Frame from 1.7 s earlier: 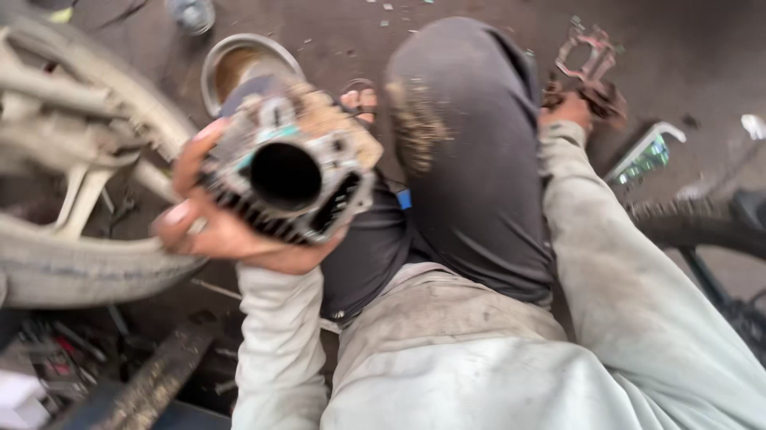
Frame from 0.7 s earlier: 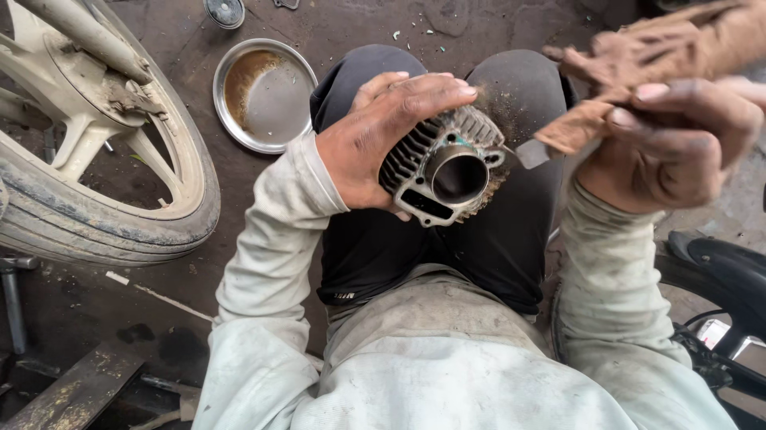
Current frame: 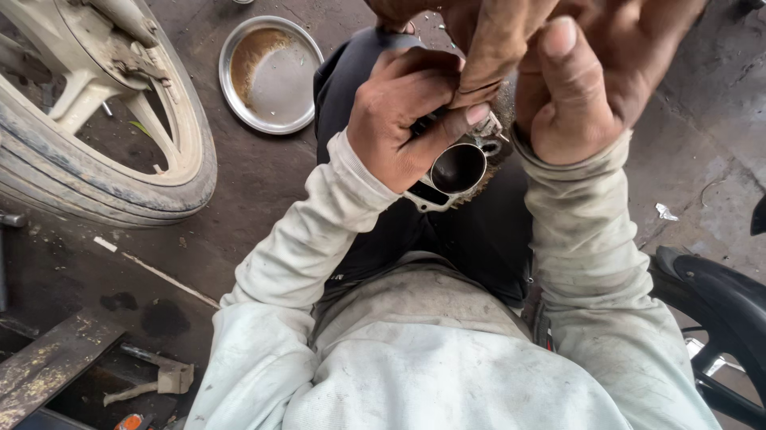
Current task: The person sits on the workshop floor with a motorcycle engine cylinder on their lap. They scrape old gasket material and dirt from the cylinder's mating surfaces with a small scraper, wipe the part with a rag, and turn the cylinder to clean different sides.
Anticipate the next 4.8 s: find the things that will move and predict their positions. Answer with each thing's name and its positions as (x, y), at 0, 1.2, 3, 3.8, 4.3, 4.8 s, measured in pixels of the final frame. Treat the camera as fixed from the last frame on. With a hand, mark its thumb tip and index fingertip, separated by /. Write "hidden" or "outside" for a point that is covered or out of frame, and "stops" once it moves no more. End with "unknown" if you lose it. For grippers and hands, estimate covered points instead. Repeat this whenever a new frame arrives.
finned metal engine cylinder: (455, 161) (454, 135) (471, 111) (467, 101) (465, 106) (457, 97)
brown rag: (497, 42) (417, 20) outside outside outside outside
left hand: (479, 118)/(467, 99) (473, 185)/(440, 74) (493, 150)/(474, 26) (497, 137)/(480, 11) (490, 140)/(462, 25) (482, 134)/(453, 18)
right hand: (508, 54)/(516, 63) outside outside outside unknown

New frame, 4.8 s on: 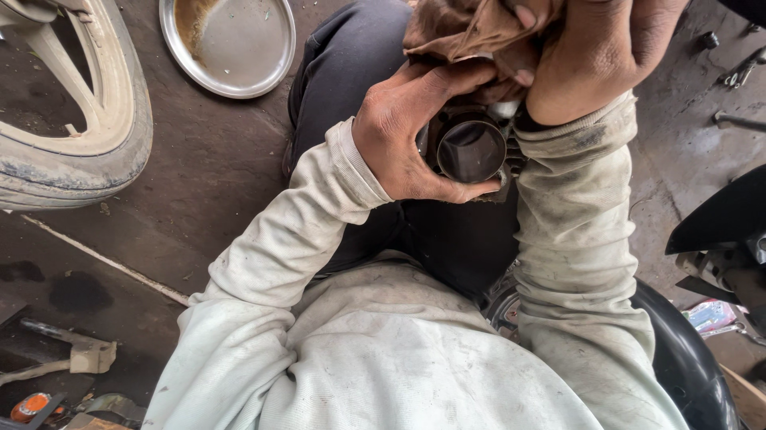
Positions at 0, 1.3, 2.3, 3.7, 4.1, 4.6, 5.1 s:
brown rag: (476, 30) (545, 16) (554, 34) (494, 38) (479, 48) (506, 52) (531, 23)
left hand: (487, 184)/(482, 68) (496, 189)/(504, 65) (495, 192)/(509, 83) (483, 219)/(496, 87) (480, 205)/(496, 98) (474, 216)/(493, 101) (473, 217)/(492, 93)
right hand: outside (710, 57)/outside (708, 70)/(623, 92) outside/(548, 34) (584, 5)/outside (649, 45)/outside (682, 37)/outside

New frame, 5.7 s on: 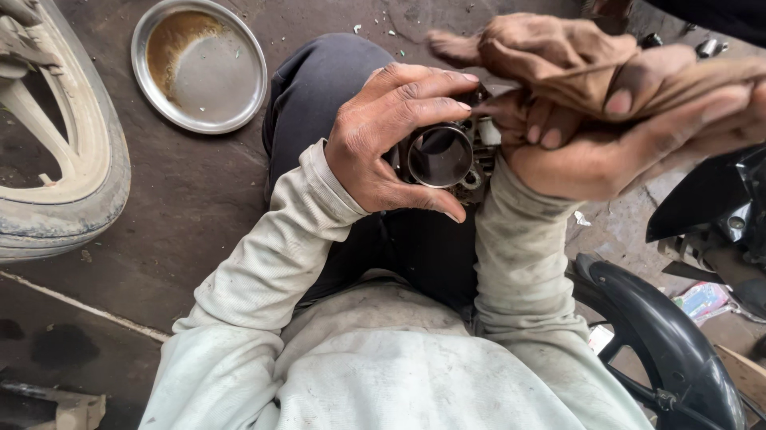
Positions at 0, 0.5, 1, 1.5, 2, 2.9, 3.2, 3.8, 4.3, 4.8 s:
finned metal engine cylinder: (442, 152) (443, 155) (442, 157) (443, 146) (438, 135) (399, 196) (390, 153) (406, 180) (407, 158) (409, 149)
brown rag: (557, 66) (506, 49) (495, 56) (490, 35) outside (499, 173) (502, 158) (509, 193) (510, 199) (518, 205)
small flat metal scraper: hidden hidden hidden hidden hidden (431, 168) (435, 158) (470, 177) (438, 206) (437, 198)
left hand: (458, 220)/(459, 110) (460, 220)/(449, 114) (462, 223)/(453, 120) (457, 196)/(445, 107) (461, 174)/(452, 87) (429, 221)/(440, 153) (397, 199)/(446, 179) (385, 232)/(375, 162) (379, 224)/(407, 114) (401, 219)/(382, 127)
right hand: (678, 109)/(670, 91) (675, 64)/(642, 21) (637, 100)/(654, 55) (594, 38)/(560, 29) outside (475, 218)/(497, 193) (497, 204)/(513, 191) (492, 241)/(508, 213) (458, 251)/(462, 208) (459, 257)/(450, 202)

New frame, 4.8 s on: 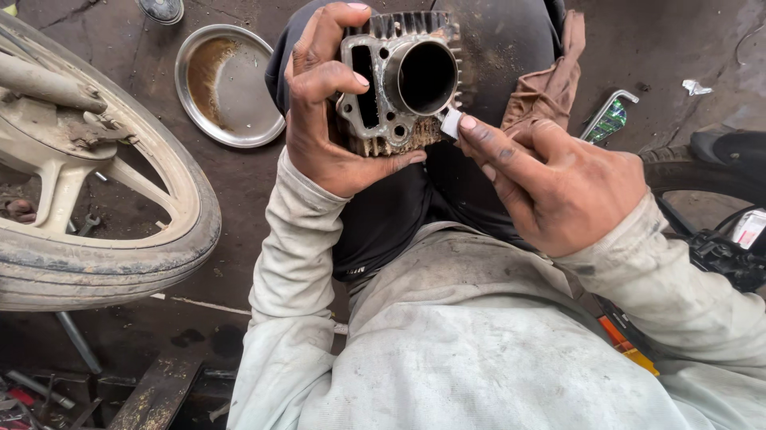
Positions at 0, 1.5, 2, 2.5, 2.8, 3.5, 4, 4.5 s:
finned metal engine cylinder: (401, 84) (407, 59) (405, 59) (405, 56) (405, 50) (410, 57) stops
brown rag: (545, 96) (536, 68) (538, 66) (535, 70) (540, 68) (564, 70) (543, 62) (539, 57)
small flat metal scraper: (452, 123) (458, 96) (447, 91) (439, 89) (439, 75) (500, 53) (444, 89) (438, 88)
left hand: (424, 157)/(360, 73) (425, 124)/(358, 2) (422, 119)/outside (429, 101)/outside (431, 99)/outside (425, 118)/outside (425, 116)/outside (427, 107)/outside
right hand: (497, 175)/(465, 122) (470, 130)/(471, 97) (455, 119)/(474, 109) (446, 107)/(463, 102) (442, 98)/(460, 95) (515, 117)/(522, 50) (474, 125)/(461, 90) (463, 124)/(451, 88)

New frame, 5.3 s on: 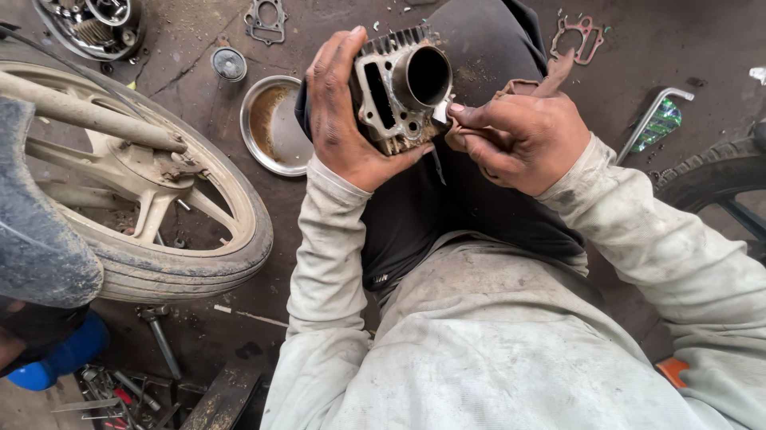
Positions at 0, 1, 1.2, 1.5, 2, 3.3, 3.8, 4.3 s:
finned metal engine cylinder: (402, 90) (404, 85) (406, 84) (404, 94) (400, 91) (387, 101) (379, 105) (407, 105)
brown rag: (536, 86) (538, 85) (531, 104) (484, 150) (494, 132) (540, 116) (482, 155) (505, 129)
small flat metal scraper: (442, 112) (436, 113) (413, 129) (455, 114) (437, 113) (430, 124) (469, 107) (453, 137)
left hand: (430, 139)/(353, 37) (437, 127)/(360, 35) (440, 123)/(359, 36) (439, 137)/(351, 47) (431, 138)/(349, 49) (406, 164)/(346, 44) (400, 188)/(331, 42) (432, 169)/(372, 55)
right hand: (469, 142)/(463, 115) (457, 137)/(457, 120) (432, 156)/(429, 136) (471, 154)/(473, 118) (454, 152)/(451, 119) (453, 163)/(441, 122) (493, 142)/(487, 98) (482, 176)/(462, 135)

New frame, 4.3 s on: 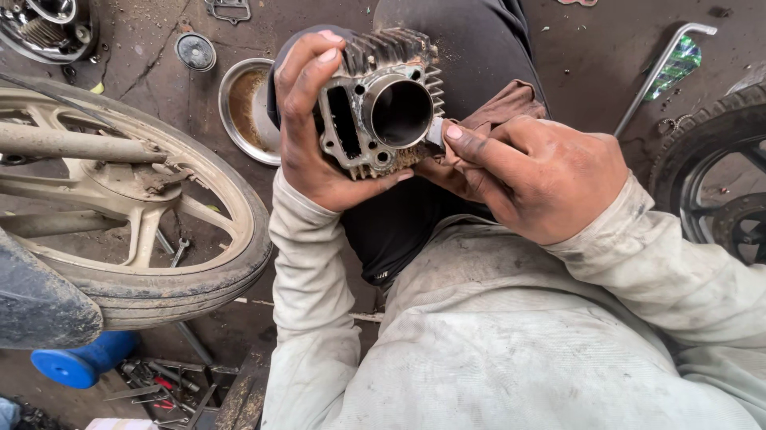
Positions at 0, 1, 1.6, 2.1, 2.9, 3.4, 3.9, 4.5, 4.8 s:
finned metal engine cylinder: (381, 105) (376, 104) (383, 110) (386, 112) (396, 109) (387, 110) stops
brown rag: (493, 117) (485, 103) (485, 138) (489, 133) (500, 117) (469, 160) (467, 158) (441, 61) (435, 64)
small flat metal scraper: (437, 131) (431, 113) (436, 116) (442, 119) outside (441, 105) (438, 105) (412, 99) (409, 101)
left hand: (417, 166)/(329, 59) (425, 159)/(331, 88) (422, 172)/(329, 83) (427, 171)/(333, 82) (428, 172)/(340, 74) (426, 170)/(334, 76) (425, 172)/(336, 78) (423, 172)/(335, 75) (426, 171)/(336, 71)
right hand: (472, 169)/(446, 130) (470, 150)/(446, 113) (496, 81)/(504, 52) (473, 154)/(456, 109) (457, 57)/(459, 28) (479, 139)/(458, 99) (464, 156)/(457, 99) (448, 99)/(421, 89) (432, 100)/(439, 92)

